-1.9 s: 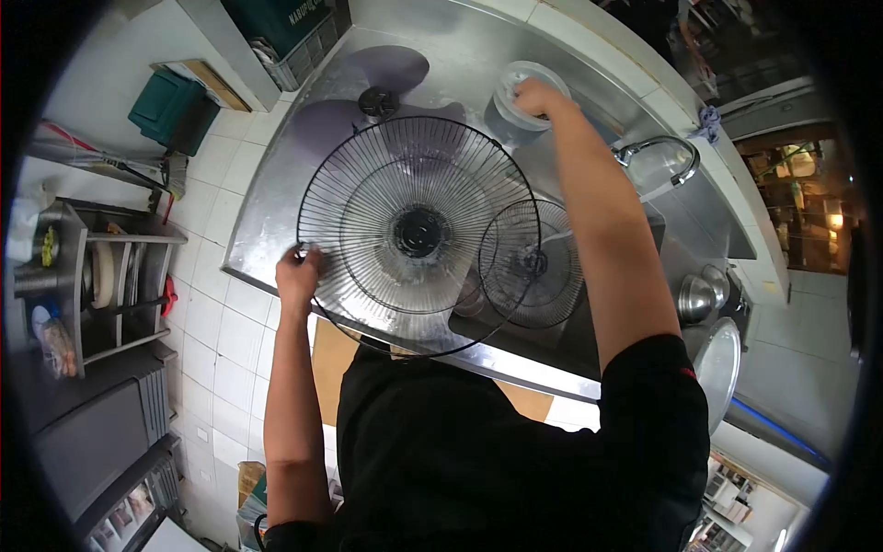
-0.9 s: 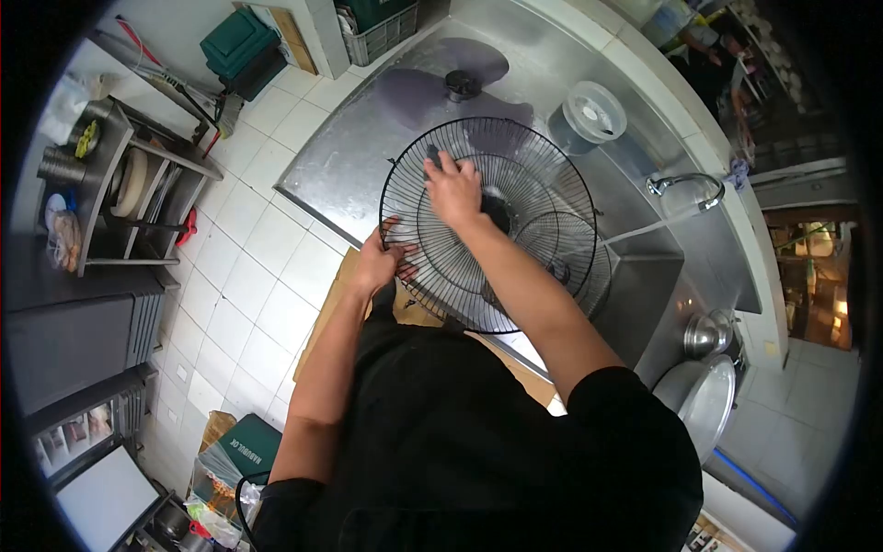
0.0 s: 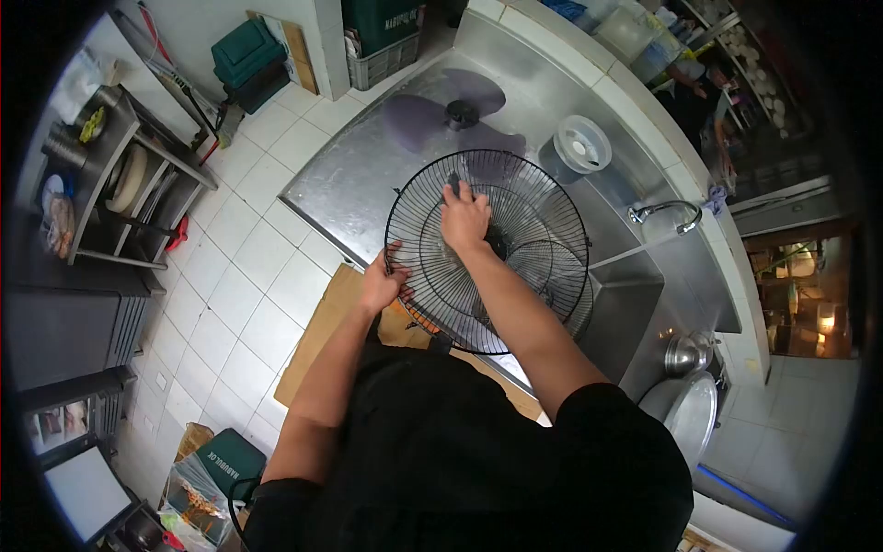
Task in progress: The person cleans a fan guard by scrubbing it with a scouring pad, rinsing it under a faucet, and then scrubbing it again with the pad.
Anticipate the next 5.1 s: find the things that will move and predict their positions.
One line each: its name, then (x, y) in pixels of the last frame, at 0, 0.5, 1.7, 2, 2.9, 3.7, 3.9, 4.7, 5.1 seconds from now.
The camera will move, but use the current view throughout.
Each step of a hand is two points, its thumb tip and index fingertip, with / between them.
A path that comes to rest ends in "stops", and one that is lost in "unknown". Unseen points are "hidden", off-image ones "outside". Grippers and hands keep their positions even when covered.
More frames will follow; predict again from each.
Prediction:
dark gray scouring pad: (457, 186) (465, 189) (425, 209) (498, 186) (493, 209) (457, 251) (452, 212) (435, 284) (425, 226)
left hand: (403, 271)/(401, 240) (404, 268)/(399, 240) (403, 270)/(403, 245) (402, 269)/(402, 246) (406, 273)/(404, 250) (405, 271)/(405, 247) (404, 272)/(402, 248) (404, 268)/(400, 244) (411, 278)/(403, 258)
right hand: (447, 209)/(445, 185) (453, 210)/(450, 186) (432, 223)/(429, 199) (488, 199)/(492, 180) (481, 228)/(487, 214) (464, 268)/(451, 246) (447, 232)/(444, 207) (444, 303)/(431, 283) (435, 237)/(427, 215)

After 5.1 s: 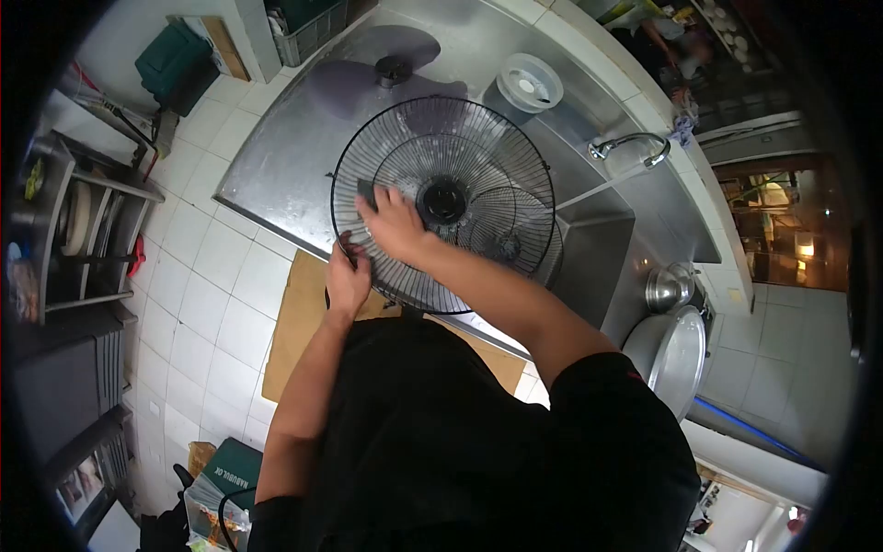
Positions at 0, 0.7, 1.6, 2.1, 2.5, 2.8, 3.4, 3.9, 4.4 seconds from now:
dark gray scouring pad: (368, 195) (511, 79) (401, 213) (459, 167) (426, 199) (452, 164) (372, 214) (366, 216) (359, 160)
left hand: (362, 252)/(351, 232) (334, 227)/(315, 223) (352, 232)/(349, 214) (362, 225)/(358, 204) (364, 222)/(362, 200) (363, 229)/(360, 205) (352, 226)/(347, 202) (341, 222)/(341, 194) (342, 215)/(345, 199)
right hand: (381, 204)/(369, 182) (504, 78)/(508, 74) (411, 222)/(406, 200) (442, 187)/(445, 184) (419, 226)/(416, 207) (439, 178)/(444, 159) (371, 233)/(369, 204) (378, 240)/(367, 214) (369, 199)/(350, 183)

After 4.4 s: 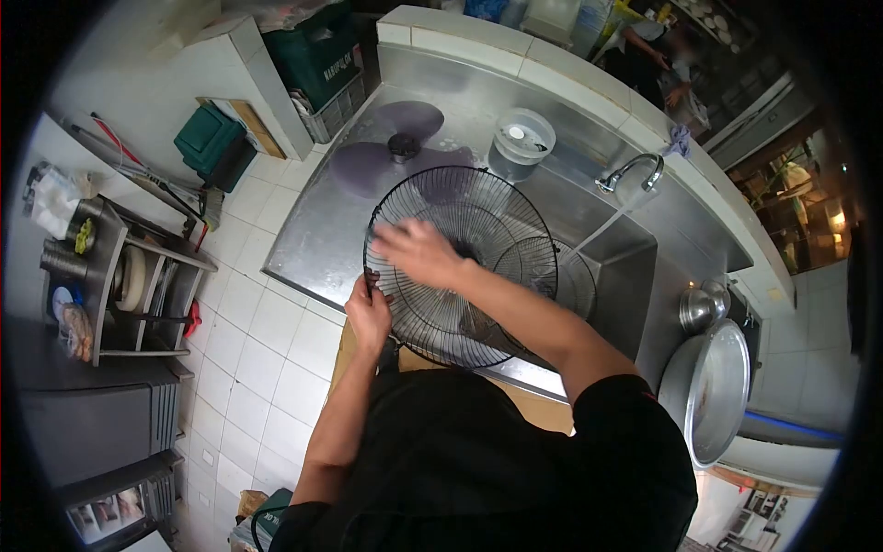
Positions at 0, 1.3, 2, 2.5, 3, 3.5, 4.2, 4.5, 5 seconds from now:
dark gray scouring pad: (378, 235) (384, 201) (457, 150) (511, 133) (414, 184) (369, 227) (400, 280) (367, 244) (375, 272)
left hand: (372, 282)/(374, 269) (373, 266)/(379, 276) (376, 268)/(366, 262) (382, 274)/(378, 261) (377, 261)/(382, 261) (381, 263)/(383, 265) (360, 260)/(362, 249) (353, 253)/(361, 244) (358, 255)/(368, 246)
right hand: (391, 267)/(373, 256) (392, 225)/(380, 200) (458, 170)/(456, 153) (509, 134)/(513, 128) (409, 198)/(403, 173) (389, 248)/(366, 226) (418, 285)/(398, 272) (368, 259)/(365, 234) (386, 294)/(368, 268)

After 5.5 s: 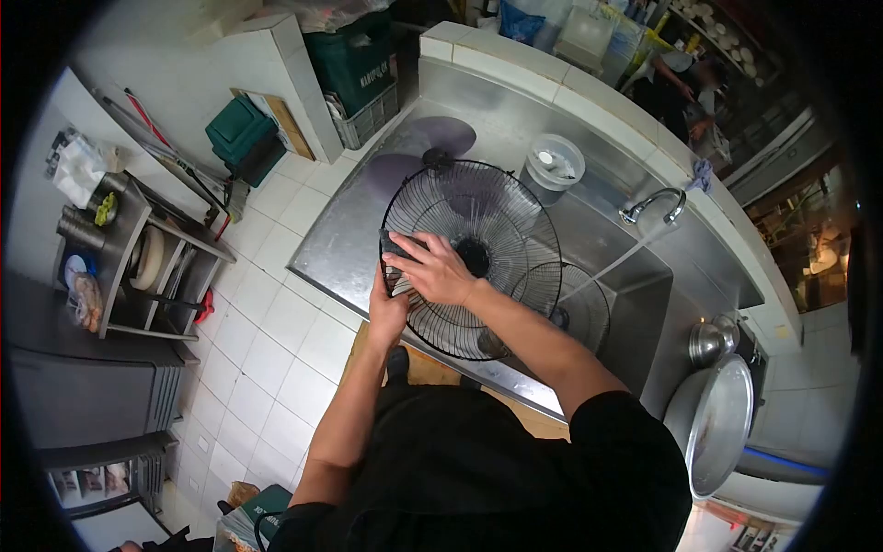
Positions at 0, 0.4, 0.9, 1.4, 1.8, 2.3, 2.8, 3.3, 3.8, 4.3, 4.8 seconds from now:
large black wire fan guard: (470, 258) (478, 285) (488, 291) (484, 283) (484, 283) (483, 295) (482, 299) (478, 288) (473, 283) stops
dark gray scouring pad: (392, 244) (389, 215) (388, 307) (428, 255) (395, 249) (432, 200) (469, 199) (469, 215) (491, 211) (467, 209) (434, 231)
left hand: (406, 296)/(389, 248) (401, 289)/(397, 259) (377, 283)/(393, 287) (402, 289)/(400, 267) (400, 300)/(400, 273) (395, 298)/(395, 271) (395, 306)/(396, 277) (395, 305)/(390, 279) (389, 307)/(382, 279) (382, 297)/(378, 270) (388, 286)/(387, 261)
right hand: (408, 270)/(389, 252) (399, 239)/(385, 221) (398, 324)/(384, 299) (428, 273)/(425, 245) (404, 270)/(398, 242) (437, 229)/(432, 200) (452, 214)/(452, 187) (458, 227)/(465, 204) (460, 234)/(464, 210) (471, 226)/(460, 209) (439, 246)/(432, 218)

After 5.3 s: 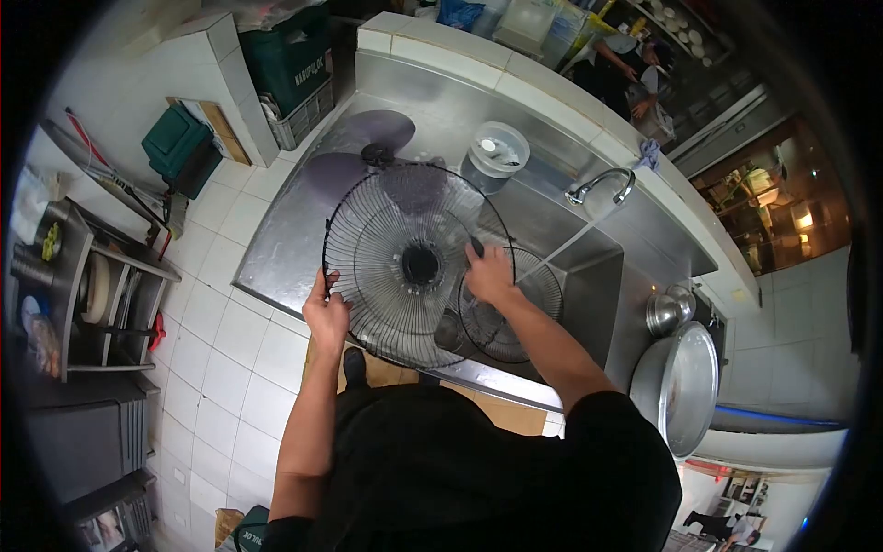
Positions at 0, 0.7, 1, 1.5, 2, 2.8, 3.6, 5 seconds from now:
large black wire fan guard: (419, 265) (420, 264) (409, 237) (401, 233) (400, 231) (418, 230) (423, 227) (405, 239)
dark gray scouring pad: (477, 248) (427, 230) (417, 217) (400, 194) (394, 194) (398, 210) (413, 166) (407, 282)
left hand: (333, 292)/(326, 261) (337, 283)/(334, 250) (310, 254)/(314, 207) (312, 244)/(326, 193) (309, 242)/(322, 192) (324, 251)/(344, 196) (330, 249)/(346, 197) (311, 271)/(308, 233)
right hand: (469, 269)/(469, 243) (430, 247)/(417, 231) (444, 232)/(415, 202) (418, 210)/(409, 183) (412, 211)/(403, 185) (415, 212)/(400, 199) (420, 186)/(429, 164) (413, 297)/(404, 273)

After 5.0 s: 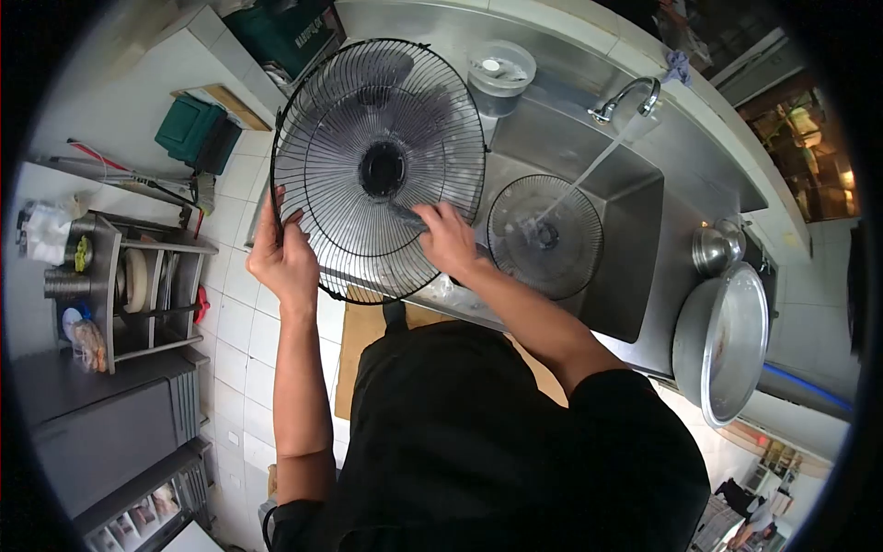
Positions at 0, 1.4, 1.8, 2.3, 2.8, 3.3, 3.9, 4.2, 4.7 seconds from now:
large black wire fan guard: (381, 170) (392, 193) (395, 224) (398, 227) (422, 219) (416, 218) (416, 220) (410, 219) (417, 214)
dark gray scouring pad: (408, 217) (489, 187) (501, 51) (487, 48) (387, 149) (443, 142) (369, 247) (481, 55) (491, 70)
left hand: (286, 220)/(275, 183) (292, 240)/(278, 211) (335, 302)/(318, 303) (317, 273)/(301, 256) (365, 295)/(331, 256) (358, 291)/(322, 251) (354, 289)/(319, 257) (352, 299)/(315, 260) (406, 319)/(407, 302)
right hand: (418, 233)/(404, 208) (497, 197)/(491, 171) (515, 57)/(514, 38) (487, 52)/(502, 40) (375, 174)/(384, 139) (433, 165)/(418, 149) (396, 244)/(365, 250) (494, 72)/(480, 48) (496, 72)/(495, 59)

